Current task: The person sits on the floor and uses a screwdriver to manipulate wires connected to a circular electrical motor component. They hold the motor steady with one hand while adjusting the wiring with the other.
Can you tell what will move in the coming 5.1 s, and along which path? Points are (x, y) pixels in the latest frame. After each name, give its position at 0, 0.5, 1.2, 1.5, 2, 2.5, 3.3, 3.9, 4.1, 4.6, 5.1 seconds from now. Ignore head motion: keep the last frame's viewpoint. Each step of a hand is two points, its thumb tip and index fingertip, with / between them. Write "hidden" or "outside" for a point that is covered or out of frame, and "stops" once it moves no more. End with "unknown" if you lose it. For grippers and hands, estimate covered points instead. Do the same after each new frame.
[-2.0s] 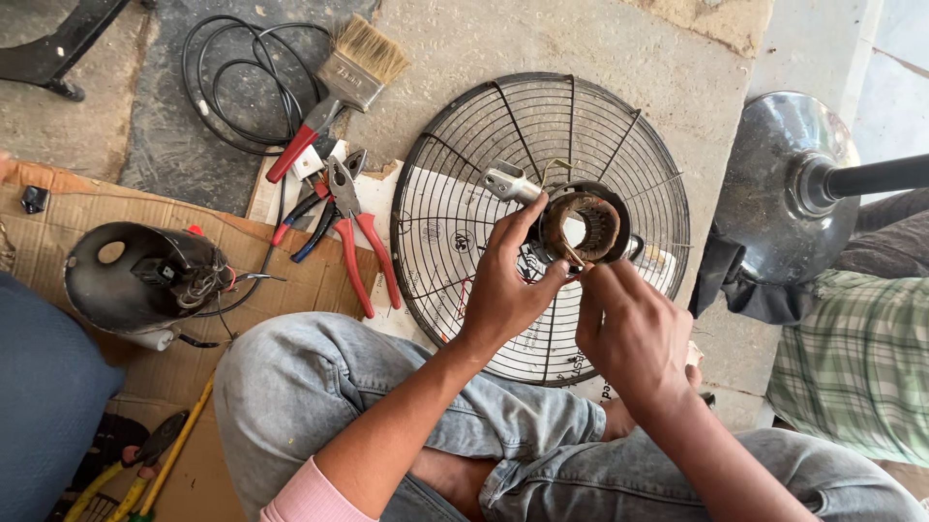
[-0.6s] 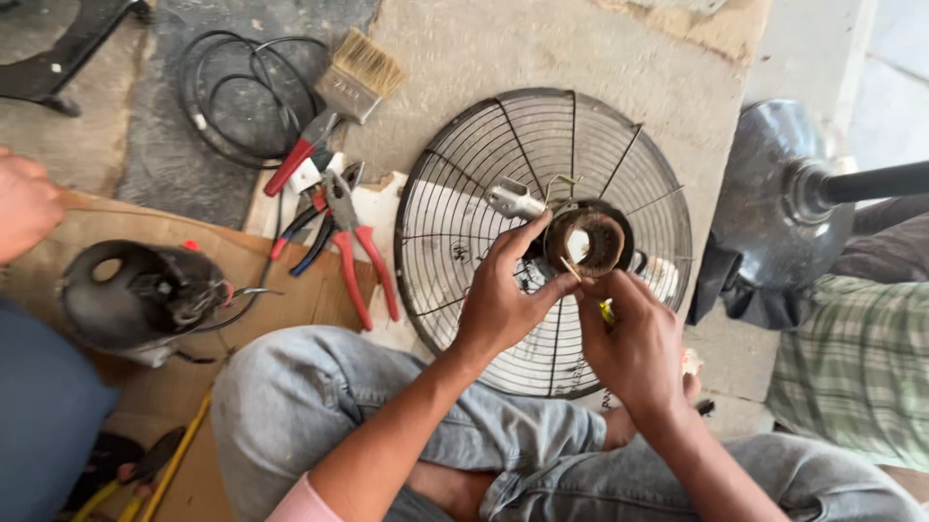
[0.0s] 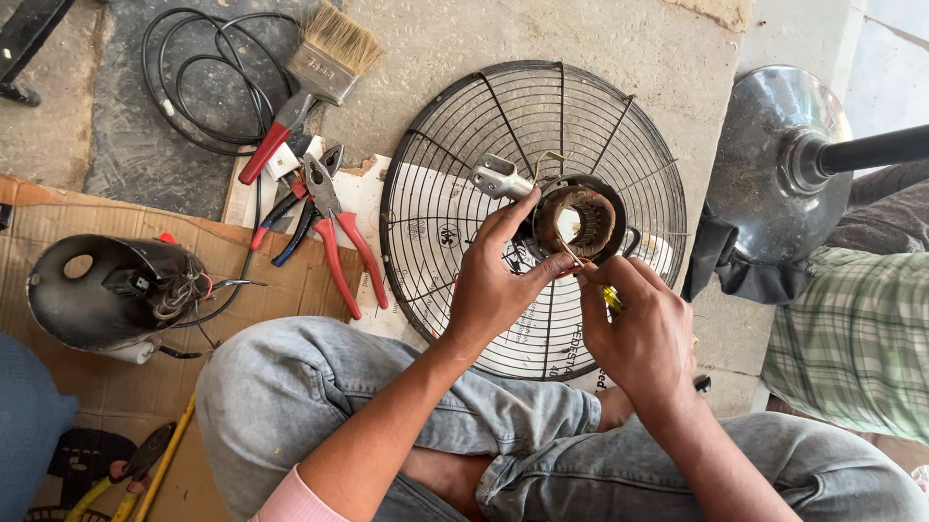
small yellow-handled screwdriver: (604, 289) (586, 252) (564, 256) (625, 250) (596, 290) (597, 287) (613, 289) (616, 284) (613, 282) (609, 279) (607, 288)
left hand: (574, 261)/(537, 189) (569, 259)/(535, 188) (568, 267)/(536, 181) (547, 255)/(550, 225) (534, 250)/(543, 229) (528, 253)/(543, 232) (525, 258)/(540, 242) (540, 252)/(541, 234) stops
right hand: (587, 278)/(597, 281) (591, 263)/(601, 268) (606, 251)/(585, 262) (642, 272)/(644, 261) (608, 311)/(607, 290) (608, 307)/(607, 283) (604, 303)/(598, 275) (591, 286)/(591, 269) (585, 279)/(588, 265) (585, 279)/(588, 268) (585, 274)/(584, 277)

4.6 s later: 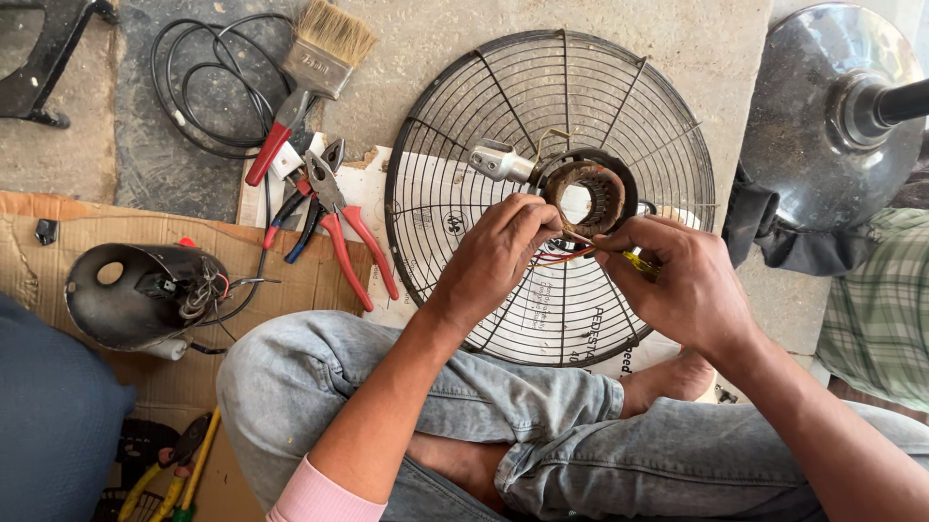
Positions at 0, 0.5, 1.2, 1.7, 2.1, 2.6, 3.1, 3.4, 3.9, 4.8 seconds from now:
small yellow-handled screwdriver: (630, 258) (628, 267) (641, 253) (644, 261) (648, 257) (660, 233) (652, 238) (647, 240) (653, 239) (620, 223)
bunch of thin red and yellow wires: (563, 255) (565, 255) (567, 253) (562, 256) (564, 255) (583, 255) (577, 257) (584, 254) (583, 254) (561, 258)
left hand: (555, 236)/(554, 213) (558, 238)/(558, 215) (555, 236)/(554, 216) (535, 242)/(556, 221) (540, 241)/(541, 226) (561, 243)/(542, 228) (562, 234)/(559, 201) (579, 248)/(572, 225) (583, 231)/(573, 216) (543, 227)/(555, 208)
right hand: (605, 259)/(608, 247) (604, 254)/(604, 257) (619, 258)/(626, 249) (611, 262)/(624, 250) (624, 260)/(631, 247) (616, 249)/(632, 237) (600, 257)/(608, 239) (597, 266)/(606, 248) (605, 262)/(615, 243) (573, 234)/(587, 222)

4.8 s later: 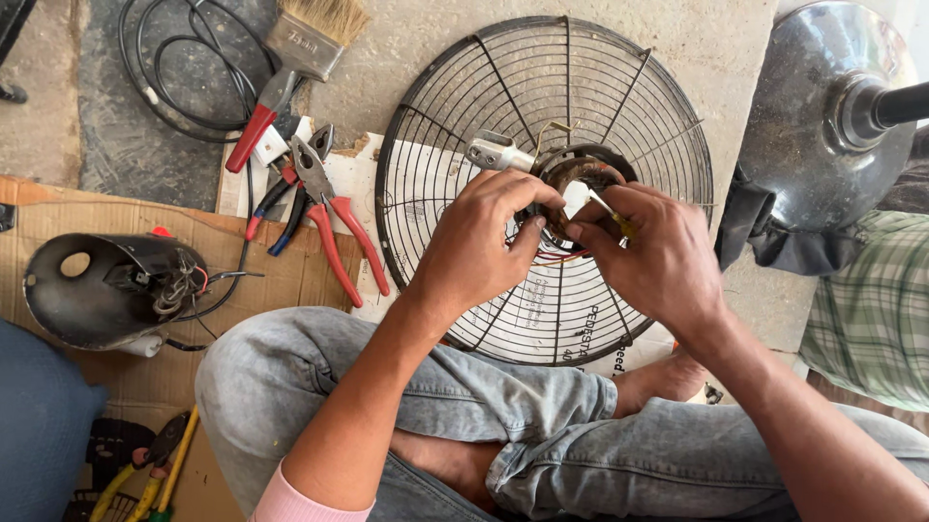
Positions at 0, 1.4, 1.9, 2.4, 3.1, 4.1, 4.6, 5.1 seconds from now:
small yellow-handled screwdriver: (618, 220) (622, 287) (631, 270) (604, 231) (599, 227) (599, 227) (702, 219) (630, 248)
bunch of thin red and yellow wires: (559, 255) (578, 253) (578, 253) (578, 253) (578, 253) (578, 253) (573, 249) (568, 246)
left hand: (540, 222)/(553, 204) (592, 244)/(563, 174) (603, 250)/(570, 180) (599, 245)/(570, 179) (598, 245)/(569, 179) (594, 244)/(568, 181) (578, 245)/(579, 209) (560, 229)/(559, 216)
right hand: (570, 230)/(585, 218) (606, 278)/(604, 255) (615, 259)/(618, 262) (628, 256)/(613, 243) (632, 253)/(614, 239) (616, 242)/(605, 243) (684, 218)/(705, 179) (617, 264)/(632, 232)

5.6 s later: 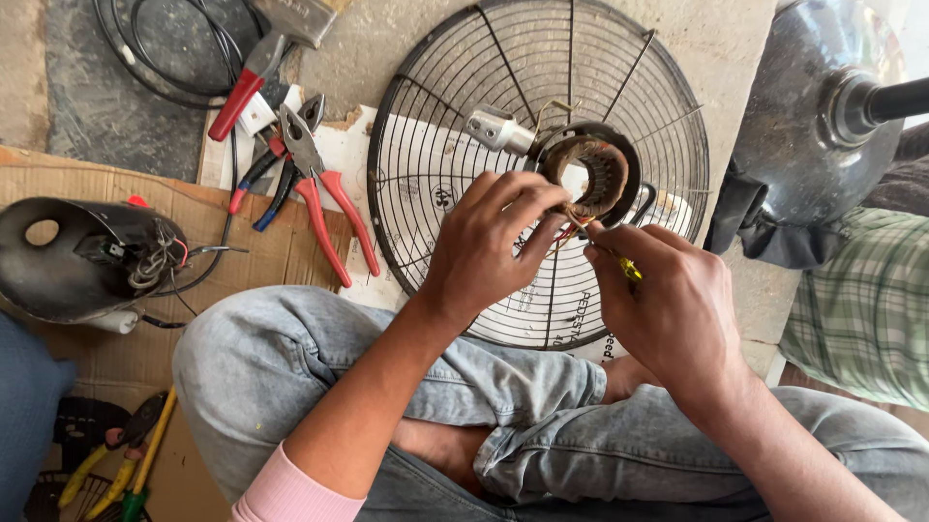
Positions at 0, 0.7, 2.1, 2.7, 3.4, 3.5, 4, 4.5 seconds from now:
small yellow-handled screwdriver: (620, 260) (589, 227) (602, 245) (620, 196) (615, 182) (618, 185) (615, 173) (628, 183)
left hand: (559, 219)/(558, 201) (567, 219)/(559, 195) (564, 224)/(560, 201) (545, 242)/(556, 205) (548, 229)/(553, 201) (549, 230)/(553, 197) (553, 234)/(551, 211) (550, 226)/(550, 208)
right hand: (594, 252)/(598, 232) (594, 249)/(597, 234) (592, 222)/(588, 203) (569, 215)/(588, 197) (581, 191)/(597, 191) (565, 213)/(589, 196) (578, 189)/(595, 188) (582, 210)/(595, 207)

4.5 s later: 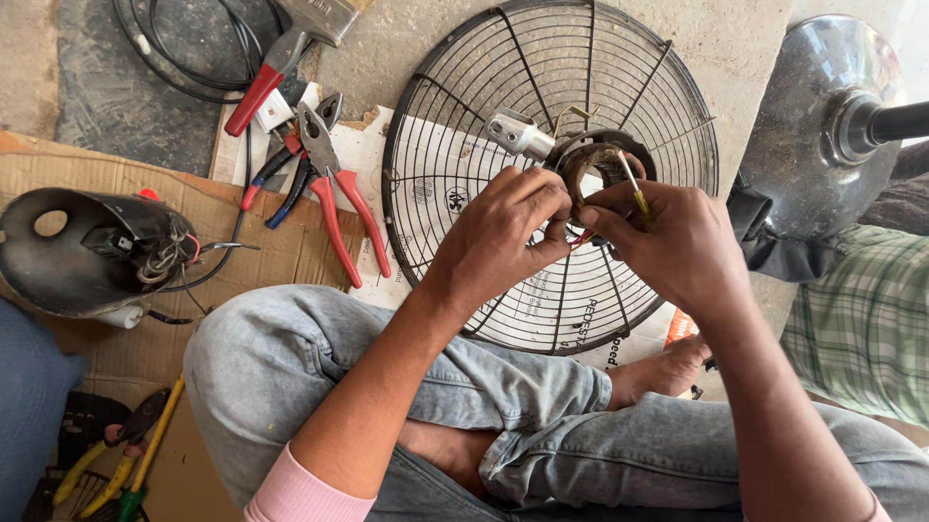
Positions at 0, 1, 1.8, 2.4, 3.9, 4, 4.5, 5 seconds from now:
small yellow-handled screwdriver: (637, 193) (656, 234) (656, 249) (652, 244) (652, 243) (644, 243) (671, 238) (655, 246)
bunch of thin red and yellow wires: (584, 238) (578, 246) (546, 301) (687, 344) (654, 330) (647, 322) (660, 338) (645, 355)
left hand: (559, 232)/(560, 215) (562, 231)/(553, 226) (576, 227)/(603, 216) (569, 225)/(596, 212) (596, 226)/(603, 208) (599, 224)/(604, 205) (585, 215)/(602, 163) (584, 232)/(573, 205)
right hand: (592, 218)/(604, 215) (595, 254)/(611, 237) (603, 244)/(602, 232) (607, 261)/(598, 251) (601, 250)/(598, 264) (594, 250)/(595, 266) (599, 262)/(631, 243) (596, 243)/(616, 235)

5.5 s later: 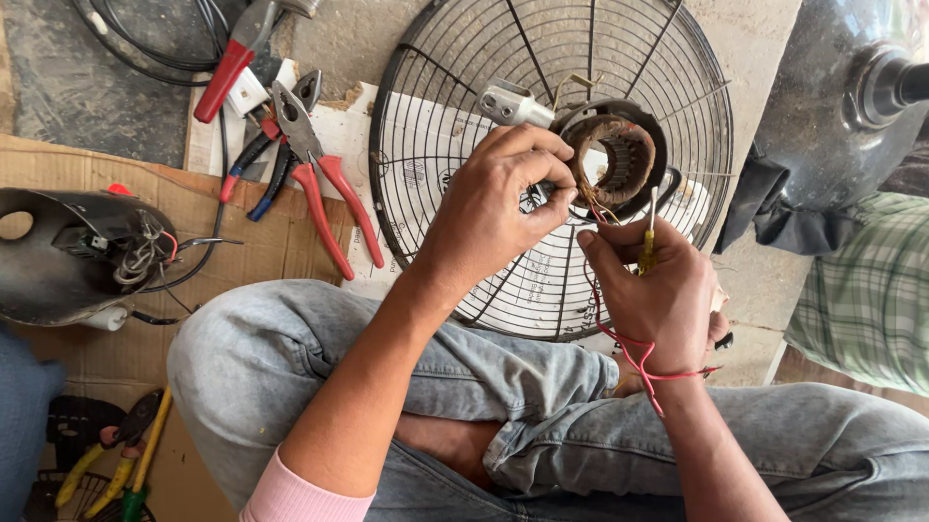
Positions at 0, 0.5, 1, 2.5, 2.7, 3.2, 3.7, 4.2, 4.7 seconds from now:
small yellow-handled screwdriver: (649, 236) (650, 241) (685, 227) (737, 292) (747, 298) (721, 280) (682, 245) (643, 245) (650, 241)
fan motor with attached round wire grille: (611, 155) (613, 156) (614, 157) (626, 179) (629, 185) (622, 176) (608, 163) stops
bunch of thin red and yellow wires: (624, 342) (609, 339) (646, 336) (649, 365) (648, 364) (646, 367) (646, 353) (609, 358) (587, 347)
left hand: (568, 196)/(561, 189) (567, 189)/(560, 186) (567, 200)/(555, 191) (589, 233)/(560, 240) (596, 253)/(562, 243) (584, 235)/(552, 217) (568, 206)/(547, 197) (562, 199)/(543, 196) (569, 202)/(554, 194)
right hand: (588, 234)/(601, 237) (584, 243)/(594, 236) (613, 229)/(634, 226) (639, 284)/(663, 279) (643, 291)/(669, 284) (634, 270)/(656, 264) (611, 240)/(626, 232) (572, 253)/(594, 231) (593, 243)/(610, 237)

